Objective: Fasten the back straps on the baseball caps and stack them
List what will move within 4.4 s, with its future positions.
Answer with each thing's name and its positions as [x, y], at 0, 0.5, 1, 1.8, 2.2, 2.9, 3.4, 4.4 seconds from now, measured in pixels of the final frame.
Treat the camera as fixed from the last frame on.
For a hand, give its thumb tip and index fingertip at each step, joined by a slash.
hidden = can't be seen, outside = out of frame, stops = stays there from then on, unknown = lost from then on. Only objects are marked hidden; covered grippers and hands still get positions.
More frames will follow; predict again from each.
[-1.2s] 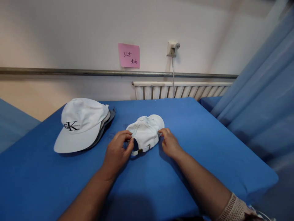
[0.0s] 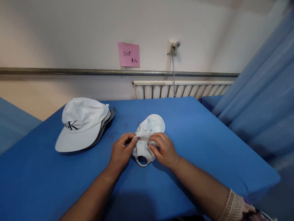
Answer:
white baseball cap with brass buckle: [148, 139] [150, 141] [152, 146] [148, 147] [151, 150] [147, 147] [145, 147] [138, 154]
left hand: [138, 139]/[138, 139] [142, 141]/[141, 144] [150, 149]/[150, 142] [139, 140]/[136, 141] [145, 142]/[142, 142] [135, 138]/[134, 138] [129, 136]/[130, 134] [123, 132]/[122, 134]
right hand: [150, 147]/[149, 141] [152, 146]/[157, 148] [157, 144]/[160, 147] [153, 144]/[151, 140] [150, 147]/[149, 146] [159, 145]/[157, 143] [157, 144]/[158, 143] [159, 136]/[160, 130]

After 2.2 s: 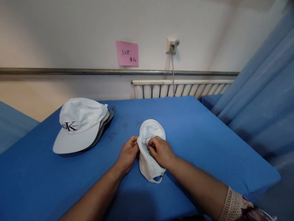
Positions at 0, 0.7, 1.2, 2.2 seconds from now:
white baseball cap with brass buckle: [151, 150] [147, 148] [144, 147] [138, 155]
left hand: [145, 142]/[142, 143] [135, 138]/[134, 138] [129, 136]/[130, 135] [123, 133]/[122, 134]
right hand: [150, 148]/[149, 147] [159, 145]/[157, 143] [157, 144]/[158, 143] [158, 136]/[159, 130]

